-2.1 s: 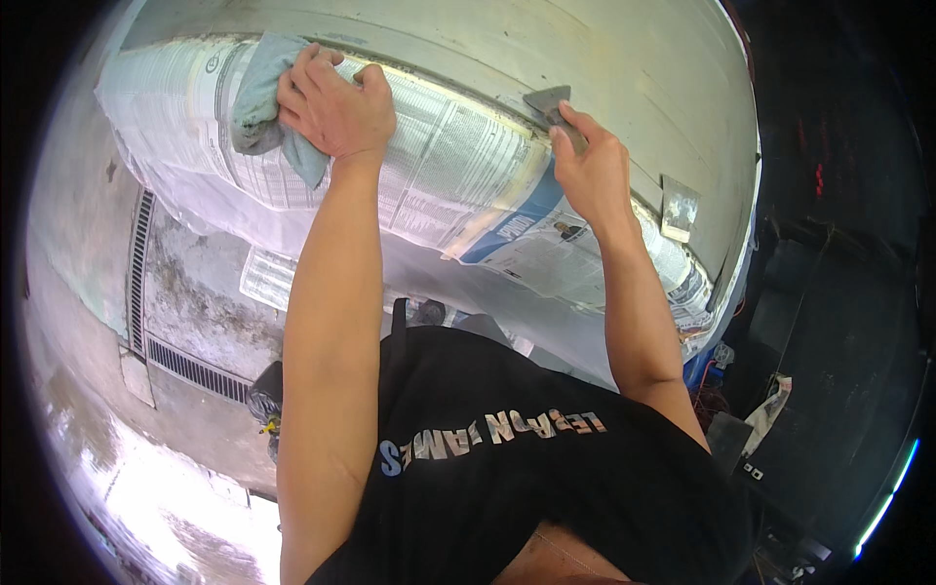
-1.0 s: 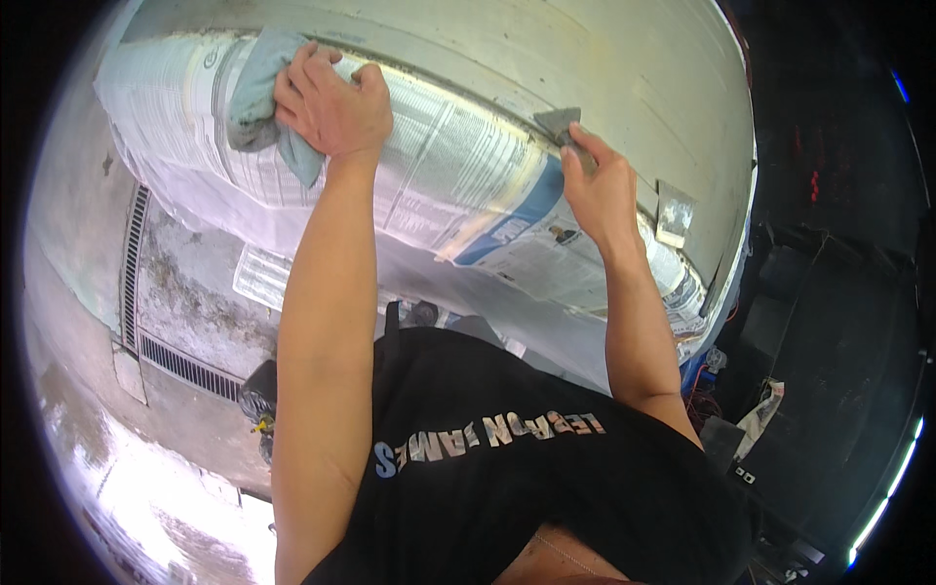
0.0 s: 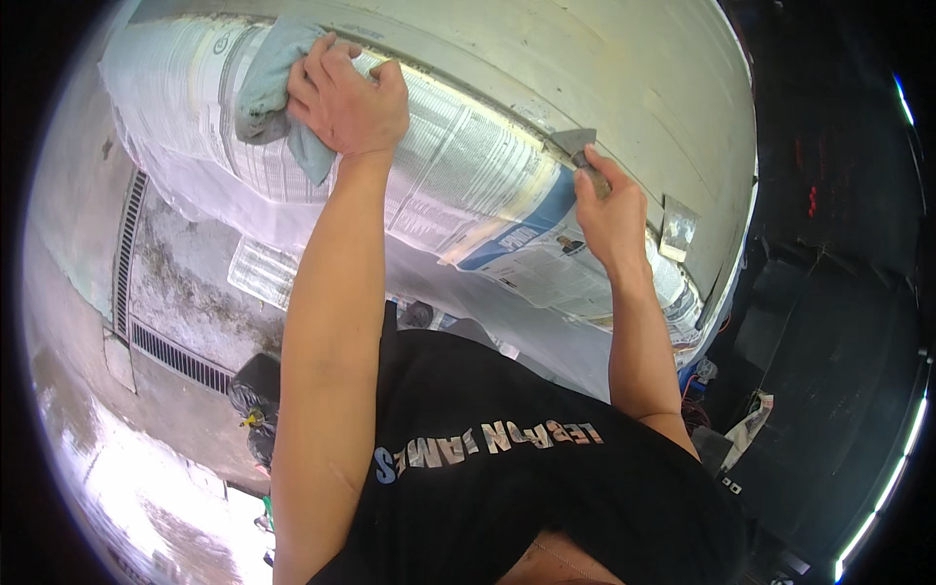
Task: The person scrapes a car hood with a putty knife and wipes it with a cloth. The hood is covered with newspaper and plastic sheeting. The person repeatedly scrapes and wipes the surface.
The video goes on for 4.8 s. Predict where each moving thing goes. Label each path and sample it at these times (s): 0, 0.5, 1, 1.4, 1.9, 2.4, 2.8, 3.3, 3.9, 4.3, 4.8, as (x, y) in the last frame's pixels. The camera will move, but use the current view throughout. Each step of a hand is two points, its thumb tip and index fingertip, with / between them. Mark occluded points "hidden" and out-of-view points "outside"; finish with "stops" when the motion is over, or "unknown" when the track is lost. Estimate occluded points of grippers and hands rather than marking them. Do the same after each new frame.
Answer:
narrow putty knife with wooden handle: (584, 158) (585, 135) (589, 152) (582, 143) (574, 127) (586, 149) stops

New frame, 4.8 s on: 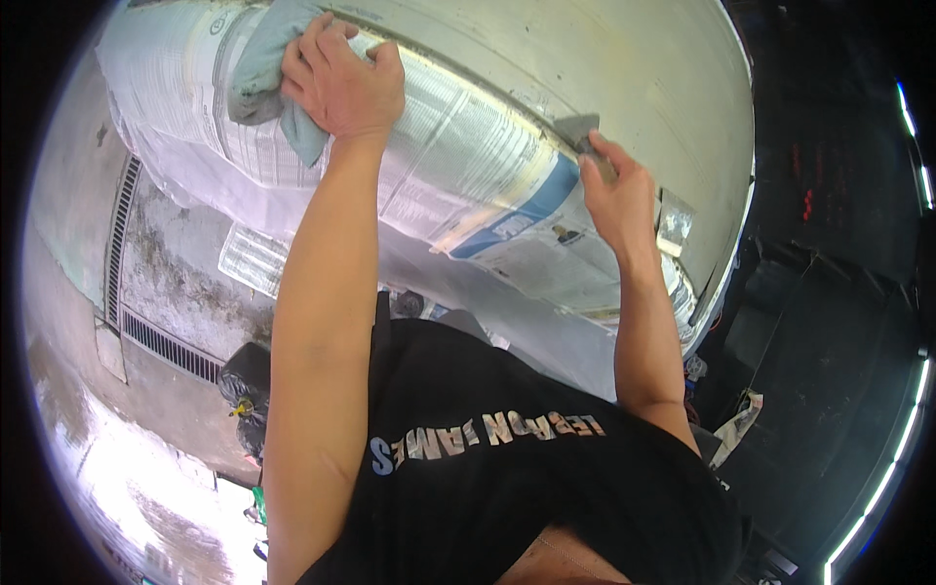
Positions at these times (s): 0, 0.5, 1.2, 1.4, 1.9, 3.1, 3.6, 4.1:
narrow putty knife with wooden handle: (588, 145) (585, 152) (592, 138) (596, 144) (595, 149) (584, 143) (581, 127) (554, 109)
right hand: (590, 166)/(597, 141) (581, 155)/(590, 132) (596, 161)/(603, 137) (598, 168)/(603, 144) (596, 170)/(601, 144) (588, 161)/(593, 134) (584, 149)/(591, 124) (565, 137)/(569, 111)

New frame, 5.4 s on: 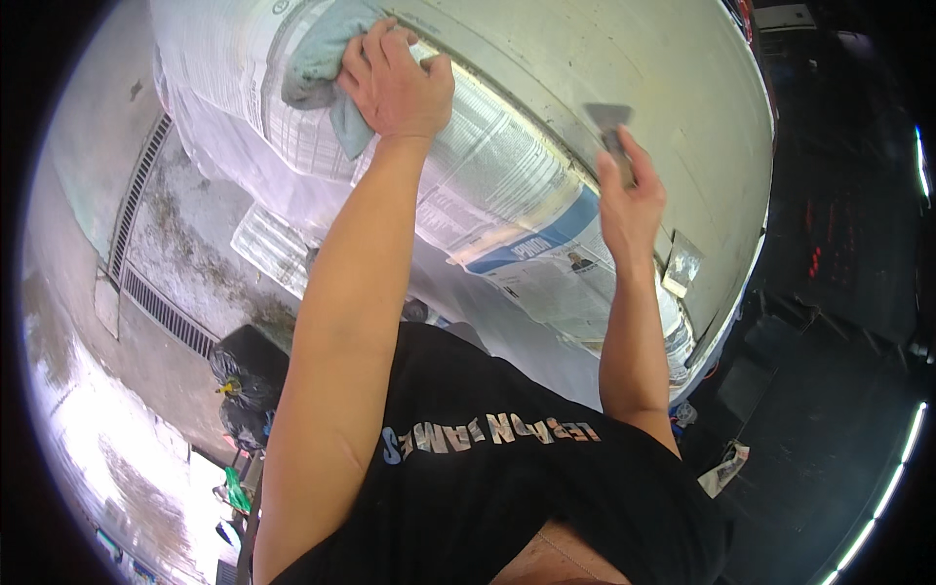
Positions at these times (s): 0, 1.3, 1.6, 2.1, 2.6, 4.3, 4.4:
light blue cloth: (328, 70) (265, 196) (311, 234) (379, 280) (384, 330) outside outside
narrow putty knife with wooden handle: (613, 137) (609, 257) (498, 265) (433, 233) (398, 231) (136, 103) (132, 104)
left hand: (426, 57)/(410, 38) (222, 193)/(209, 167) (266, 227)/(254, 197) (360, 244)/(358, 210) (399, 262)/(408, 243) (139, 102)/(153, 92) (133, 104)/(146, 94)
right hand: (611, 158)/(625, 135) (592, 282)/(598, 256) (497, 302)/(492, 264) (423, 300)/(423, 255) (404, 299)/(400, 258) outside outside

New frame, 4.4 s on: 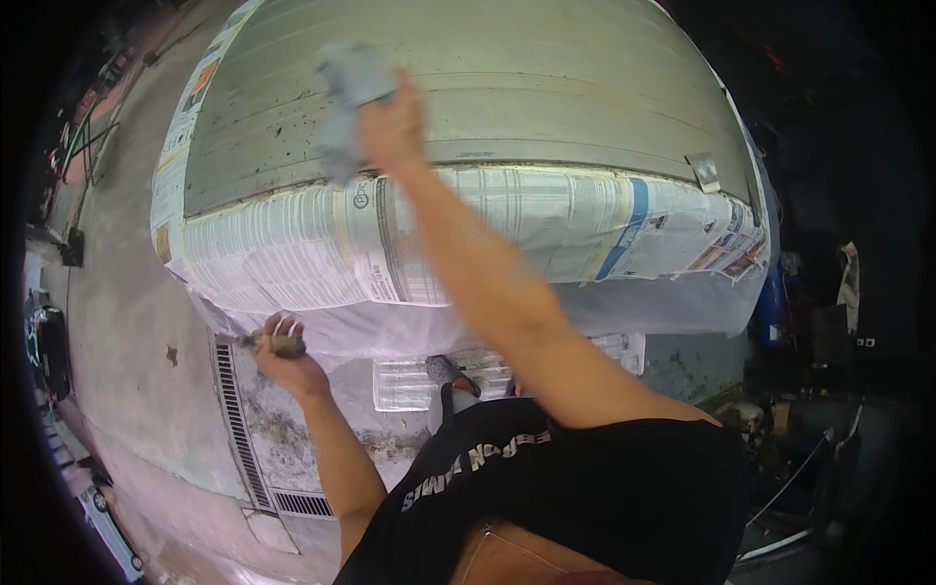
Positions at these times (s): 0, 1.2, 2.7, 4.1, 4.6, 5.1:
light blue cloth: (350, 105) (563, 173) (616, 109) (703, 279) (689, 368) (753, 262)
narrow putty knife with wooden handle: (263, 344) (327, 508) (279, 464) (693, 181) (694, 182) (677, 131)
wide metal filler spreader: (703, 173) (703, 173) (703, 173) (703, 173) (698, 160) (687, 135)
left hand: (266, 342)/(269, 329) (323, 498)/(329, 501) (282, 454)/(274, 462) (682, 186)/(683, 172) (693, 183)/(695, 177) (673, 139)/(677, 131)
right hand: (380, 102)/(399, 82) (568, 165)/(567, 155) (636, 123)/(652, 97) (706, 304)/(712, 298) (691, 390)/(698, 384) (757, 273)/(762, 278)

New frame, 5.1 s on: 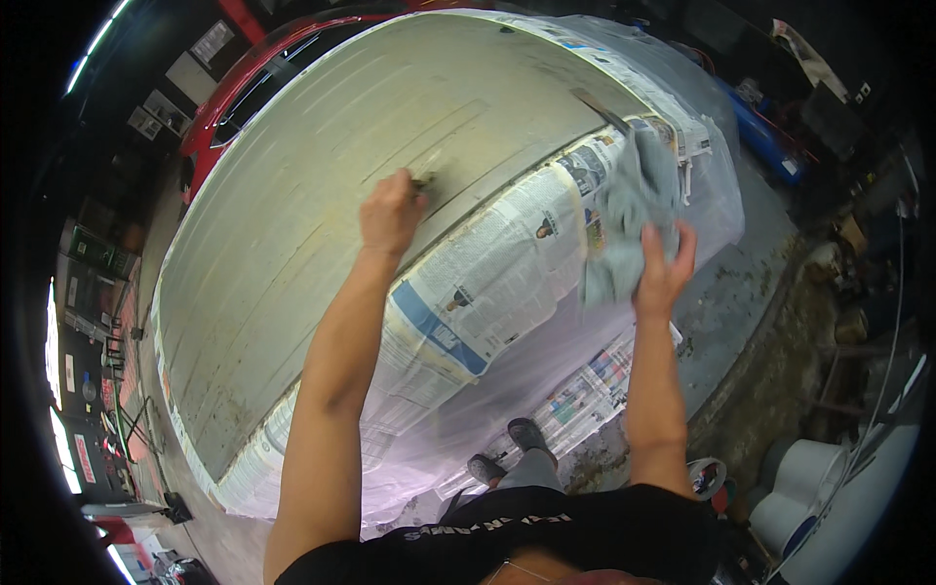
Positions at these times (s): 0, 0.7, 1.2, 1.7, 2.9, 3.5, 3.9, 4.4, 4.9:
light blue cloth: (632, 216) (360, 295) (541, 136) (358, 209) (435, 113) (278, 150) (423, 120) (218, 322) (362, 242)
narrow putty knife with wooden handle: (409, 186) (194, 489) outside outside hidden (243, 493) (253, 447) (257, 438) (256, 418)
wide metal filler spreader: (427, 173) (206, 447) outside (256, 581) outside (227, 470) (238, 418) (240, 411) (238, 401)
left hand: (416, 195)/(407, 187) (207, 474)/(213, 484) outside outside outside (243, 477)/(239, 476) (253, 428)/(245, 434) (257, 422)/(253, 428) (255, 411)/(253, 418)
right hand: (645, 229)/(664, 221) (369, 268)/(377, 239) (548, 170)/(555, 151) (370, 210)/(376, 184) (425, 138)/(429, 121) (290, 126)/(312, 105) (415, 136)/(405, 119) (207, 305)/(203, 288) (330, 229)/(333, 194)

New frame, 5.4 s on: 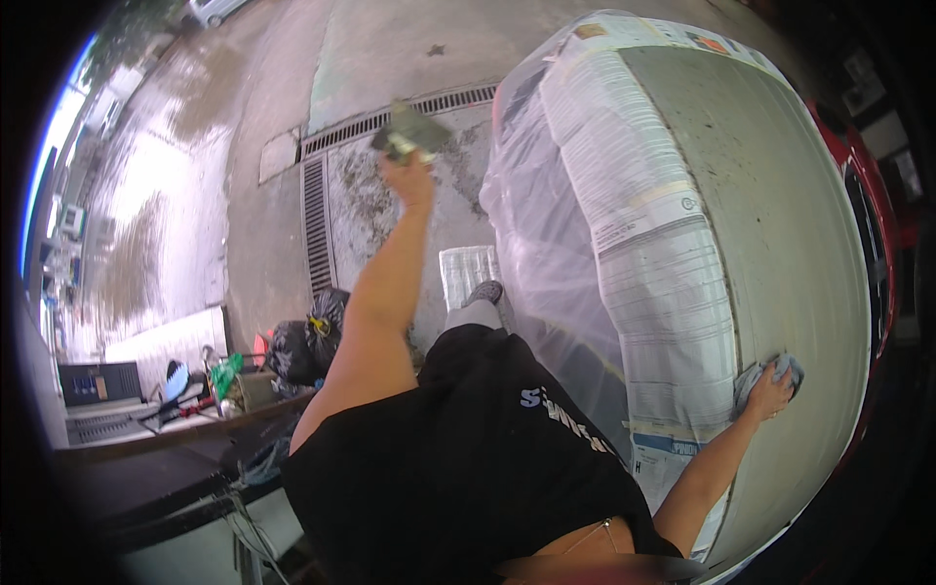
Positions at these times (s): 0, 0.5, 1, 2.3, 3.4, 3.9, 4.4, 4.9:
light blue cloth: (765, 380) (768, 374) (760, 377) (763, 182) (677, 83) (612, 9) outside (512, 10)
narrow putty knife with wooden handle: (392, 148) (323, 266) (354, 157) (480, 74) (445, 114) (363, 186) (353, 209) (365, 196)
wide metal filler spreader: (415, 132) (339, 240) (389, 135) (509, 65) (474, 109) (381, 176) (369, 198) (379, 183)
left hand: (418, 151)/(400, 142) (338, 255)/(332, 254) (379, 150)/(374, 143) (499, 74)/(495, 71) (466, 119)/(465, 117) (378, 188)/(374, 184) (366, 211)/(362, 208) (375, 196)/(370, 195)
right hand: (773, 363)/(792, 367) (777, 364)/(796, 367) (768, 363)/(786, 368) (781, 162)/(795, 181) (679, 67)/(692, 63) (609, 2)/outside outside (526, 4)/outside

